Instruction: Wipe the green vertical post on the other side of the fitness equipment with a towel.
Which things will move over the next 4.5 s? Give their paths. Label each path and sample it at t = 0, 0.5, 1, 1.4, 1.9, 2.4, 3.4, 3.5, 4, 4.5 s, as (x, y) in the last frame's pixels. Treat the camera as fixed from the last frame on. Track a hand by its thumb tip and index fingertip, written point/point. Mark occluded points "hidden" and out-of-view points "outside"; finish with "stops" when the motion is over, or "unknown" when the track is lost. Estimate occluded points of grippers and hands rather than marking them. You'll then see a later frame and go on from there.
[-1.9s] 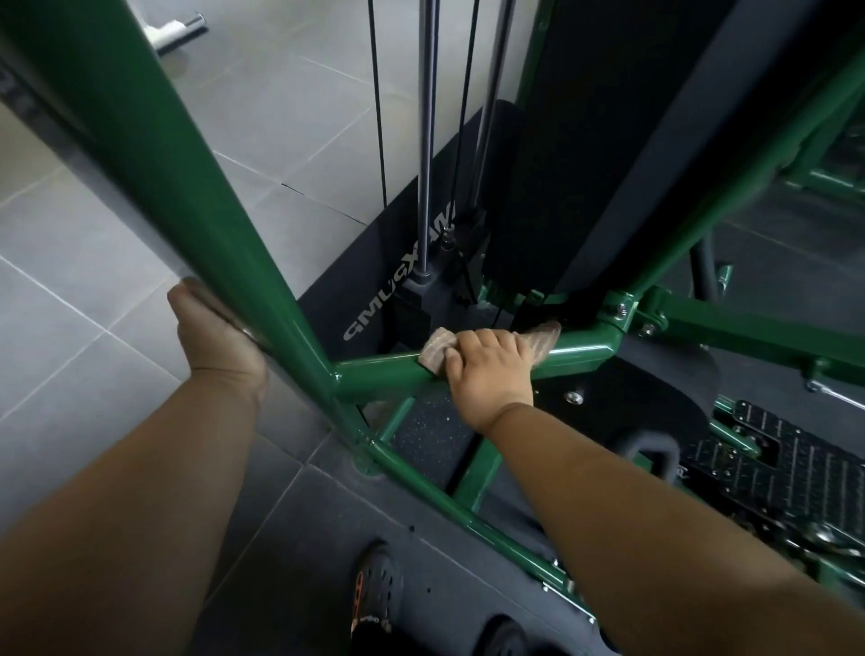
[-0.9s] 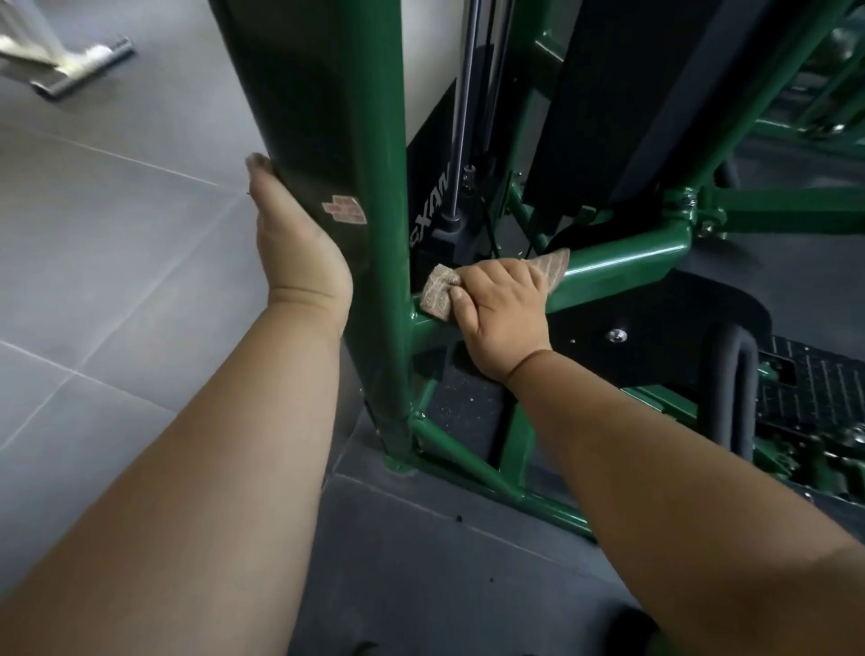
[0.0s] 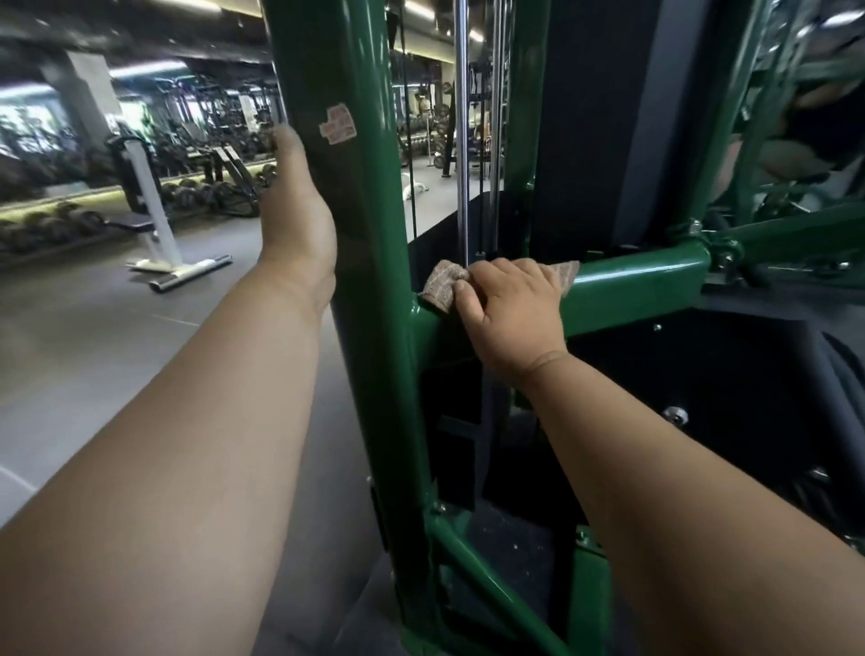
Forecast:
beige striped towel: (489, 279) (480, 314) (395, 400) (425, 419) (419, 439) (427, 456) (434, 457) (431, 454) (438, 479) (426, 465)
left hand: (290, 120)/(336, 146) (312, 172)/(342, 187) (309, 176)/(332, 185) (314, 177)/(337, 183) (314, 177)/(334, 185) (313, 184)/(325, 182) (307, 191)/(305, 182) (306, 193)/(303, 185) (315, 200)/(342, 215) (318, 230)/(331, 228)
right hand: (465, 280)/(475, 297) (433, 369)/(432, 350) (383, 388)/(404, 378) (432, 390)/(410, 403) (431, 412)/(410, 406) (428, 418)/(405, 435) (433, 440)/(411, 452) (431, 433)/(410, 441) (437, 468)/(416, 474) (422, 452)/(412, 444)

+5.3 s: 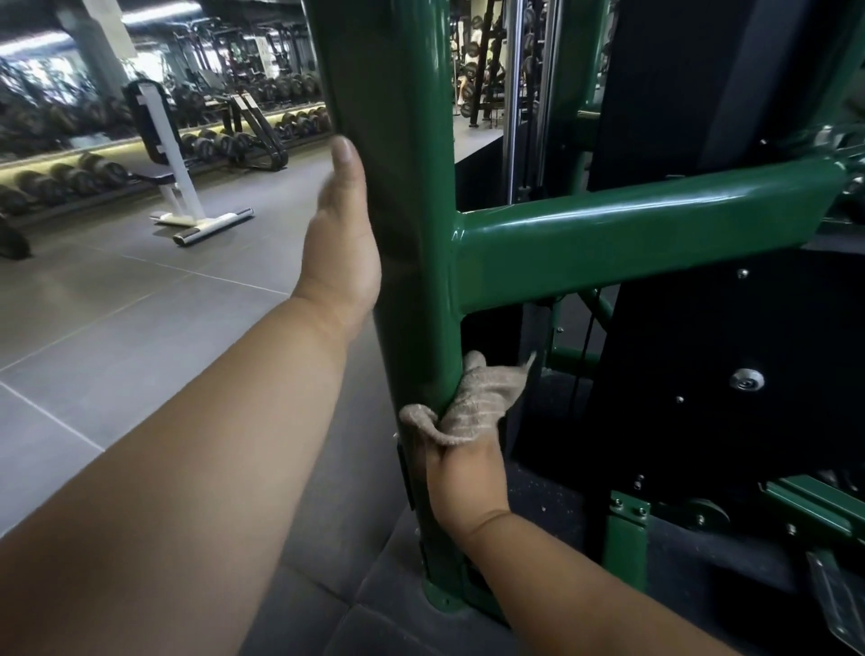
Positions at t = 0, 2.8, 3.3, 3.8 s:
beige striped towel: (473, 400) (419, 499) (405, 433) (426, 494)
left hand: (346, 135)/(368, 160) (397, 494)/(401, 472) (398, 437)/(401, 411) (450, 513)/(415, 491)

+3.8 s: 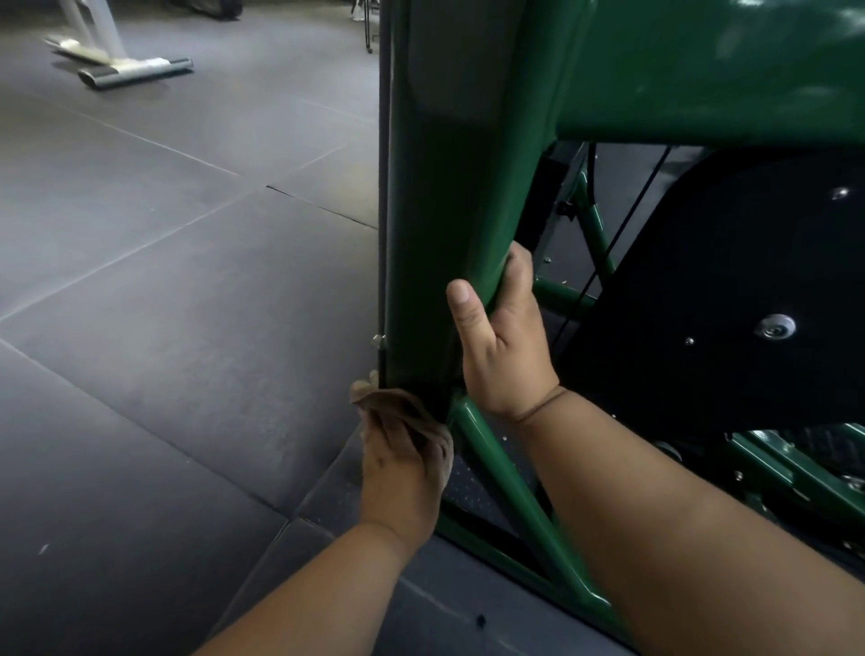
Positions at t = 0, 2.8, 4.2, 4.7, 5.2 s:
beige striped towel: (403, 413) hidden hidden hidden (417, 463)
right hand: (460, 279)/(478, 245) (452, 430)/(469, 428) (454, 432)/(473, 431) (456, 432)/(476, 432) (483, 429)/(477, 431)

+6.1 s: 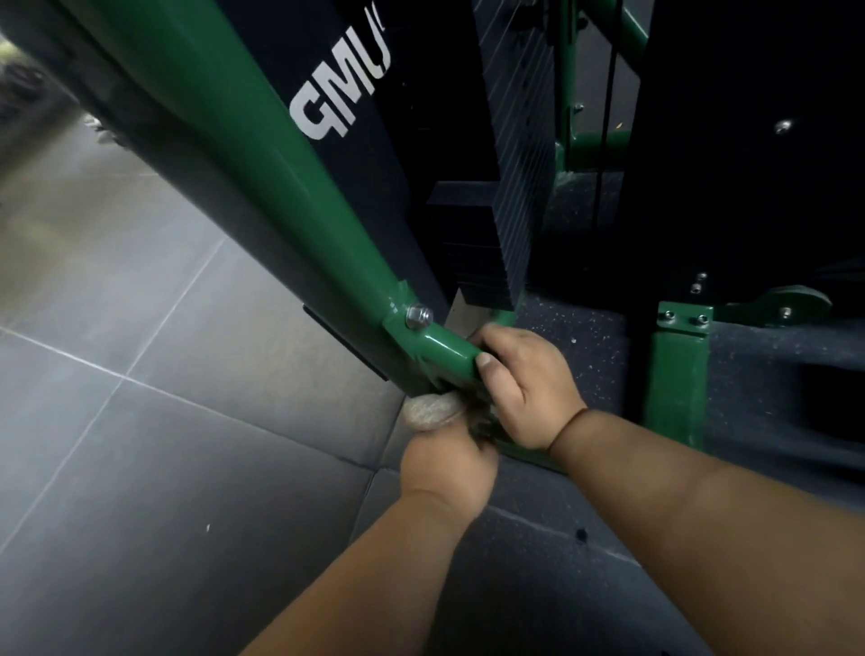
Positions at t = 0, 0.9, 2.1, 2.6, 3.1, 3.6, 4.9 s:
beige striped towel: (439, 411) (446, 413) (452, 400) (441, 367) (427, 356) (563, 421) (563, 432)
left hand: (481, 433)/(475, 411) (465, 458)/(458, 413) (407, 365)/(455, 368) (448, 420)/(466, 406) (351, 368)/(357, 357) (434, 403)/(449, 355) (463, 440)/(497, 361)
right hand: (479, 354)/(478, 359) (483, 348)/(476, 360) (470, 401)/(476, 376) (472, 370)/(473, 344) (408, 366)/(428, 324) (540, 442)/(553, 411) (520, 333)/(510, 347)

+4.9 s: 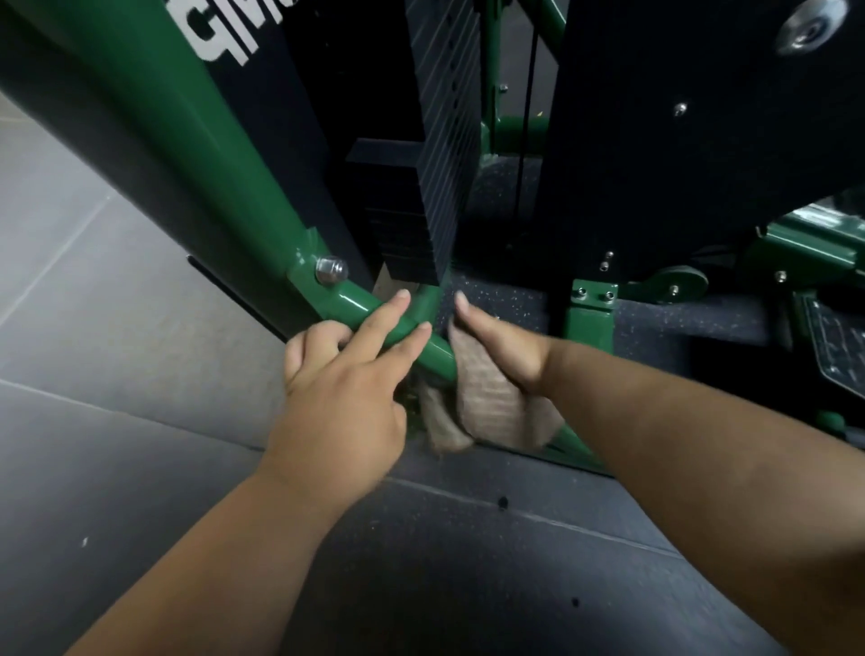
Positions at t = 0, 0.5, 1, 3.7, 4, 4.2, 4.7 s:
beige striped towel: (487, 399) (515, 419) (492, 373) hidden hidden (561, 459) (625, 448)
left hand: (384, 410)/(420, 325) (387, 389)/(423, 317) (380, 390)/(426, 319) (408, 385)/(402, 309) (404, 380)/(393, 314) (405, 375)/(394, 315) (414, 376)/(388, 314)
right hand: (443, 297)/(434, 317) (474, 348)/(464, 365) (492, 365)/(477, 385) unknown

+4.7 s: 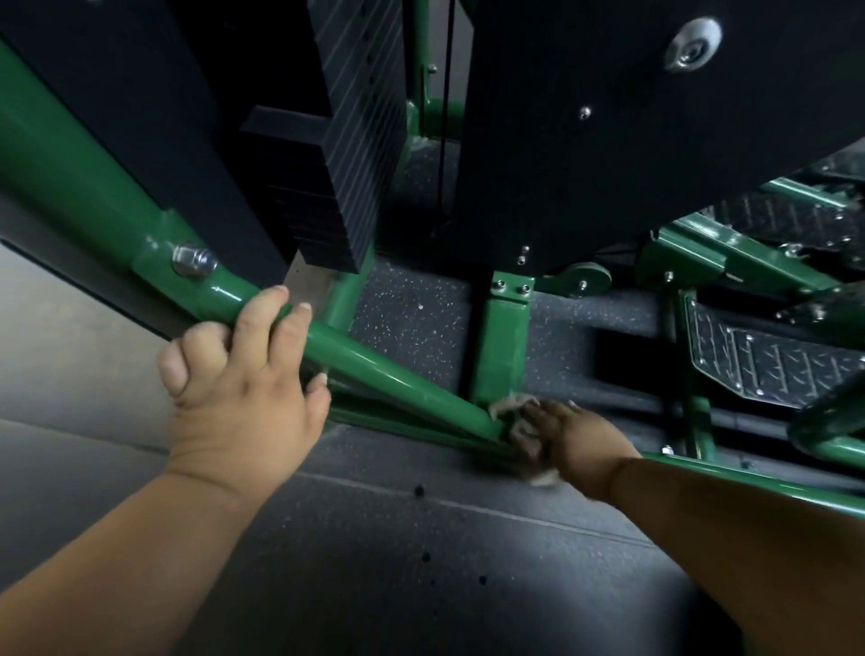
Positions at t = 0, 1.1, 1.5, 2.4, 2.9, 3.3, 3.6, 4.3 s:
beige striped towel: (530, 436) (346, 412) (436, 427) (520, 417) (360, 377) (338, 387) (352, 383) (302, 336)
left hand: (311, 375)/(281, 308) (301, 360)/(303, 313) (300, 362)/(303, 315) (299, 363)/(301, 313) (302, 369)/(303, 321) (143, 318)/(89, 286) (111, 222)/outside (112, 225)/outside
right hand: (535, 447)/(519, 408) (319, 342)/(309, 368) (415, 374)/(397, 389) (527, 406)/(511, 402) (357, 319)/(342, 350) (339, 324)/(338, 365) (299, 301)/(271, 305) (163, 207)/(145, 267)

